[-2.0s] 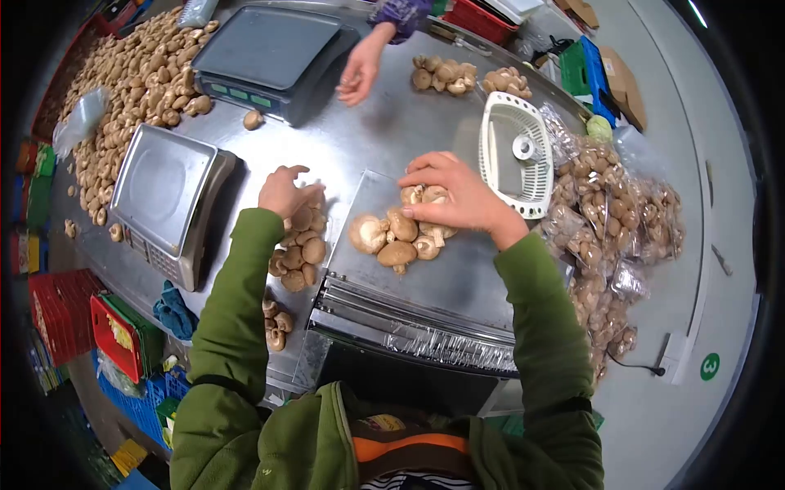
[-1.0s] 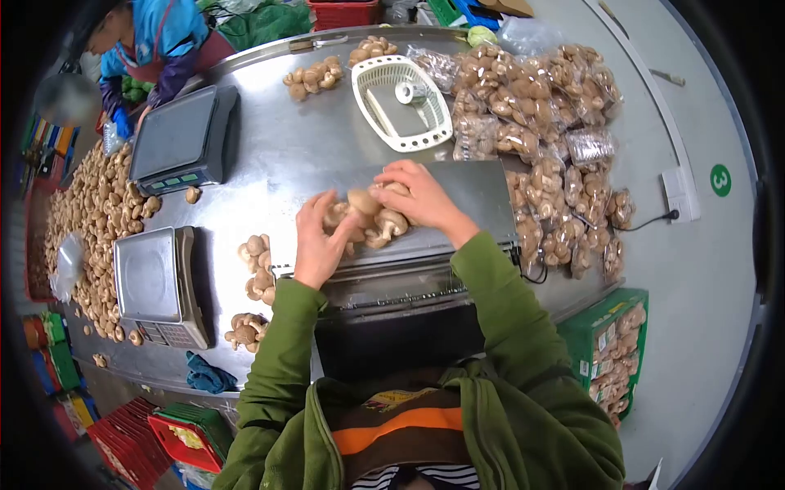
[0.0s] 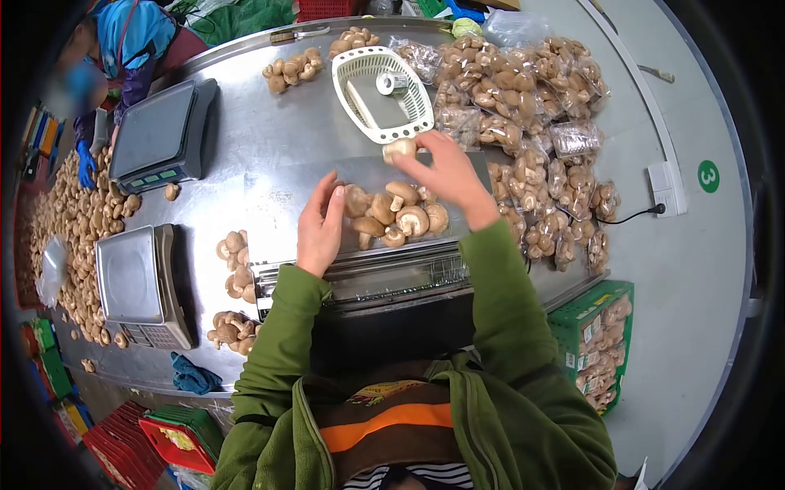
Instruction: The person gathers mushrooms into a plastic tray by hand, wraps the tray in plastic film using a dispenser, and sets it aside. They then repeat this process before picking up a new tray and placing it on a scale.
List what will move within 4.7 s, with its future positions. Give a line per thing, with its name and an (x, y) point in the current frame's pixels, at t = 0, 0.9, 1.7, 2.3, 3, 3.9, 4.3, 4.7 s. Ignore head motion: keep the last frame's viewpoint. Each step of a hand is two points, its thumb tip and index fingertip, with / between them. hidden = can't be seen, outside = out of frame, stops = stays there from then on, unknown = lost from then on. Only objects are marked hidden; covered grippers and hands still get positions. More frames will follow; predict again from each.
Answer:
clear tray of mushrooms: (392, 214) (395, 215) (395, 215) (395, 215) (394, 217) (427, 361) (440, 385) (472, 429)
clear plastic wrapping film: (386, 277) (386, 277) (397, 276) (395, 173) (392, 223) hidden hidden hidden
left hand: (339, 190)/(337, 176) (330, 200)/(326, 188) (345, 282)/(325, 286) (311, 153)/(331, 141) (334, 224)/(344, 237) (375, 332)/(366, 340) (424, 344)/(427, 345) (447, 384)/(470, 390)
right hand: (398, 163)/(412, 148) (399, 169)/(397, 149) (464, 257)/(477, 264) (493, 127)/(471, 126) (464, 199)/(449, 209) (490, 349)/(486, 358) (443, 366)/(447, 367) (479, 431)/(486, 394)

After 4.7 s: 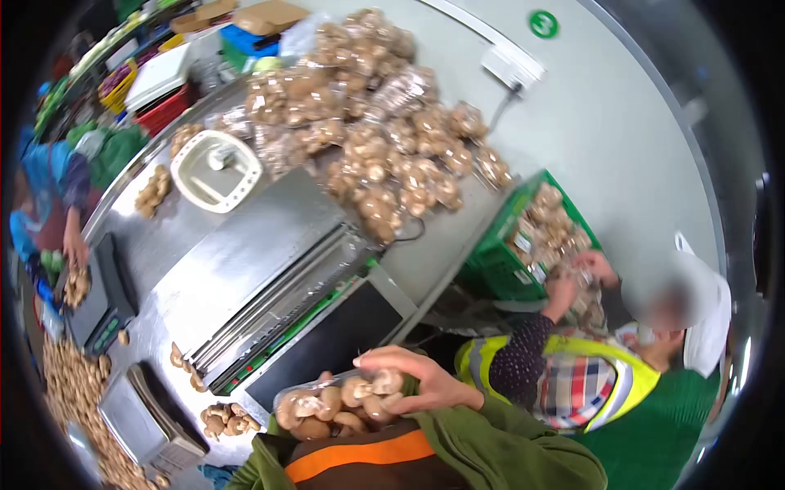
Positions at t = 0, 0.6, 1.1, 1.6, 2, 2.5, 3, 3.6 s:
clear tray of mushrooms: (340, 403) (353, 133) hidden hidden hidden hidden hidden hidden
clear tray of mushrooms: (77, 285) (77, 285) (77, 285) (132, 275) (194, 259) (237, 258) stops
clear plastic wrapping film: hidden (290, 314) (290, 314) (290, 314) (290, 314) (290, 314) (289, 320) (261, 253)
left hand: (337, 372)/(371, 367) (138, 336)/(141, 325) (98, 365)/(103, 369) (109, 319)/(116, 314) (166, 286)/(166, 285) (213, 295)/(201, 294) (211, 368)/(217, 392) (237, 289)/(206, 255)
right hand: (386, 402)/(365, 365) (295, 190)/(285, 197) (128, 229)/(137, 240) (131, 229)/(135, 242) (227, 230)/(224, 231) (321, 246)/(326, 237) (353, 253)/(371, 267) (264, 201)/(272, 213)

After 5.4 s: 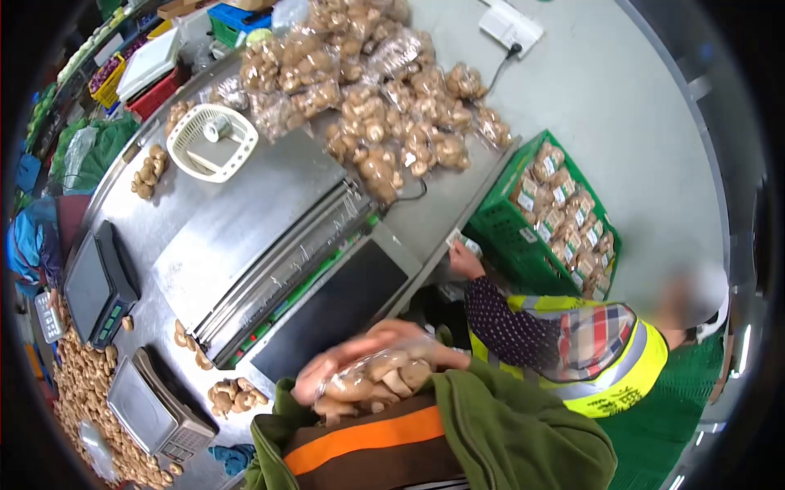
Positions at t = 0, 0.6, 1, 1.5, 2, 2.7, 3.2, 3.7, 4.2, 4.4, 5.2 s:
clear tray of mushrooms: (373, 377) (449, 137) hidden hidden hidden hidden hidden hidden hidden hidden hidden
clear tray of mushrooms: (179, 114) (179, 114) (179, 114) (179, 114) (176, 120) (204, 160) (207, 164) (216, 187) (207, 183) (205, 185) (236, 214)
clear tray of mushrooms: (150, 171) (150, 171) (150, 171) (150, 171) (150, 171) (150, 171) (150, 171) (157, 194) (152, 236) stops
white plastic basket: (212, 142) (212, 142) (209, 148) (132, 188) (130, 178) (164, 115) (175, 111) stops
left hand: (342, 354)/(369, 345) (181, 168)/(178, 166) (188, 173)/(193, 177) (115, 225)/(119, 222) (112, 212)/(118, 210) (149, 136)/(154, 139) (167, 138)/(155, 136) (164, 206)/(150, 180) (192, 202)/(178, 175) (197, 203)/(183, 174) (242, 235)/(200, 229)
right hand: (445, 265)/(442, 263) (447, 179)/(431, 177) (238, 90)/(235, 96) (188, 132)/(193, 136) (184, 130)/(186, 135) (227, 160)/(233, 163) (230, 163)/(233, 161) (237, 169)/(237, 167) (232, 177)/(245, 178) (218, 181)/(230, 176) (263, 178)/(263, 167)

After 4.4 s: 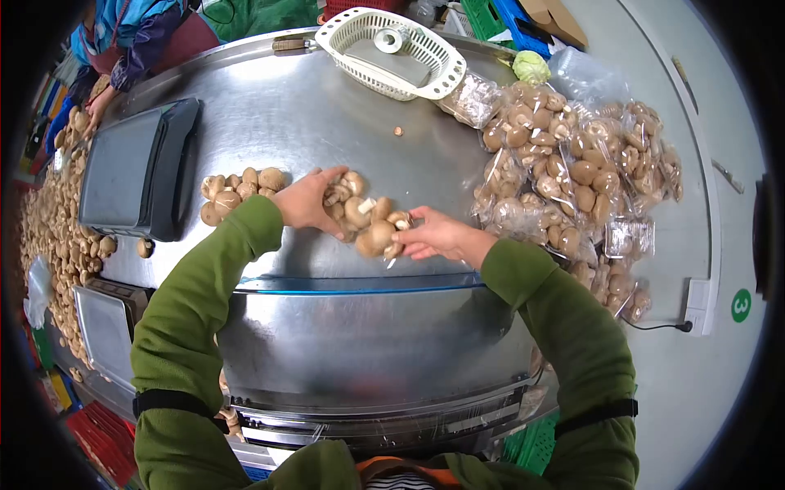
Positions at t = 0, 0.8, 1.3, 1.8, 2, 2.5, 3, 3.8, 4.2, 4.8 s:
clear tray of mushrooms: (367, 217) (411, 379) (416, 388) (416, 388) (417, 386) (421, 391) (414, 479) outside (540, 468) hidden
clear plastic wrapping film: (405, 431) (405, 431) (409, 426) (428, 380) (414, 338) (415, 366) (402, 391) (383, 424) stops
left hand: (340, 236)/(346, 167) (405, 421)/(345, 354) (336, 445)/(321, 444) (280, 438)/(318, 400) (365, 384)/(355, 333) (343, 394)/(351, 383) (344, 479)/(343, 486) outside outside (198, 210)/(186, 199)
right hand: (391, 237)/(401, 223) (478, 368)/(478, 325) (493, 413)/(500, 412) (578, 332)/(550, 335) (497, 302)/(476, 304) (507, 360)/(490, 361) (482, 468)/(470, 469) outside (546, 485)/(547, 464) (290, 180)/(303, 183)

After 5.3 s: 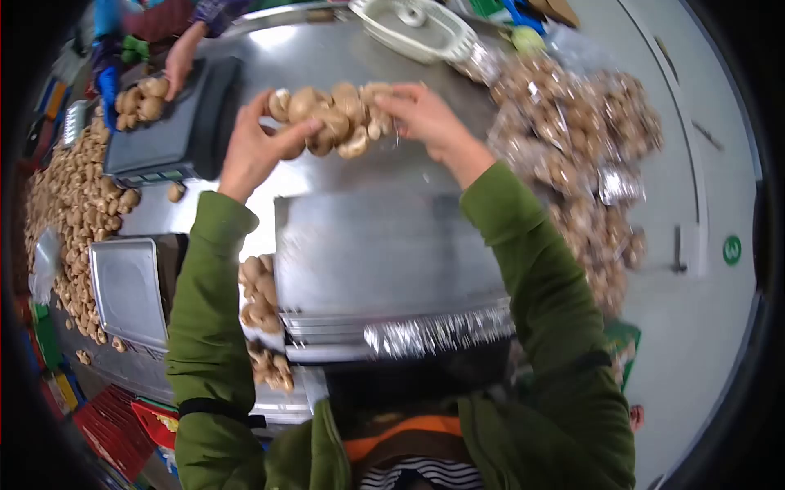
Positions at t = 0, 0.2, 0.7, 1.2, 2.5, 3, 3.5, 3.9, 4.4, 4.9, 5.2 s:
clear tray of mushrooms: (331, 118) (435, 211) (493, 282) (493, 282) (461, 377) (453, 379) (472, 466) (547, 347) hidden hidden hidden
clear tray of mushrooms: (141, 102) (141, 102) (141, 102) (141, 102) (141, 102) (141, 102) (141, 102) (141, 102) (356, 209) (476, 262) (476, 262)
clear plastic wrapping film: (423, 333) (423, 333) (453, 325) (503, 365) (455, 359) (432, 326) (432, 326) (432, 326) (432, 326) (432, 326) (457, 318)
left hand: (318, 128)/(286, 103) (430, 222)/(393, 189) (393, 335)/(368, 337) (352, 418)/(380, 448) (407, 388)/(400, 398) (454, 369)/(441, 372) outside (399, 338)/(325, 305) (392, 259)/(337, 190) (379, 328)/(358, 329) (399, 338)/(379, 342)
right hand: (377, 101)/(379, 102) (487, 187)/(477, 179) (538, 310)/(540, 310) (632, 331)/(619, 356) (522, 376)/(509, 385) (490, 382)/(483, 378) (505, 477)/(519, 459) (582, 351)/(573, 341) (345, 222)/(334, 192) (540, 307)/(546, 309) (534, 312)/(537, 316)

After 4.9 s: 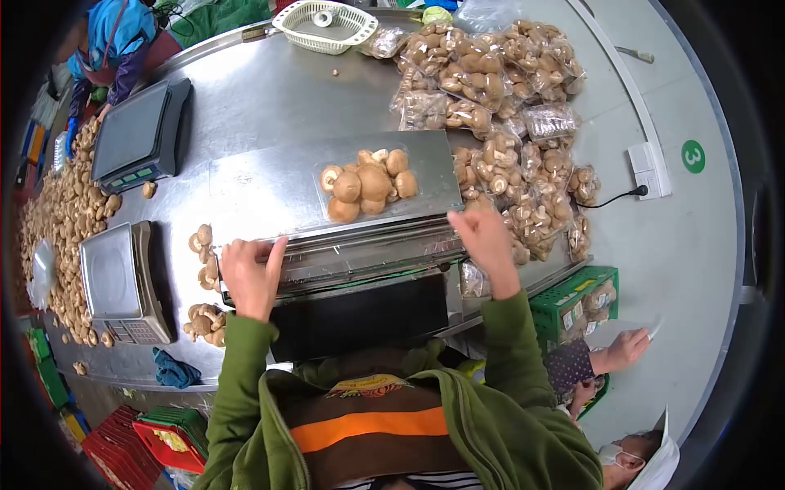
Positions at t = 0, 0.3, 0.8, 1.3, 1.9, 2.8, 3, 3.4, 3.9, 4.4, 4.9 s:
clear tray of mushrooms: (367, 184) (367, 184) (367, 184) (369, 194) (385, 264) (401, 380) (387, 418) (453, 287) hidden hidden hidden
clear tray of mushrooms: hidden hidden (114, 134) (114, 134) (114, 134) (114, 134) (114, 134) (114, 134) (211, 166) (342, 179) (361, 188)
clear plastic wrapping film: (365, 255) (376, 252) (371, 236) (371, 186) (386, 252) (347, 260) (347, 260) (347, 260) (347, 260) (347, 260) (366, 257)
left hand: (283, 245)/(267, 248) (306, 258)/(291, 265) (217, 234)/(226, 276) (347, 206)/(327, 164) (315, 259)/(319, 278) (381, 340)/(381, 344) (434, 407)/(457, 433) (366, 330)/(388, 328) (236, 197)/(168, 181) (338, 224)/(309, 153) (302, 265)/(281, 263)
right hand: (450, 223)/(462, 228) (447, 231)/(458, 239) (526, 193)/(530, 229) (406, 134)/(400, 151) (462, 243)/(450, 250) (437, 392)/(415, 391) (440, 389)/(422, 379) (484, 301)/(472, 278) (262, 100)/(265, 107) (382, 148)/(379, 151) (449, 237)/(457, 242)

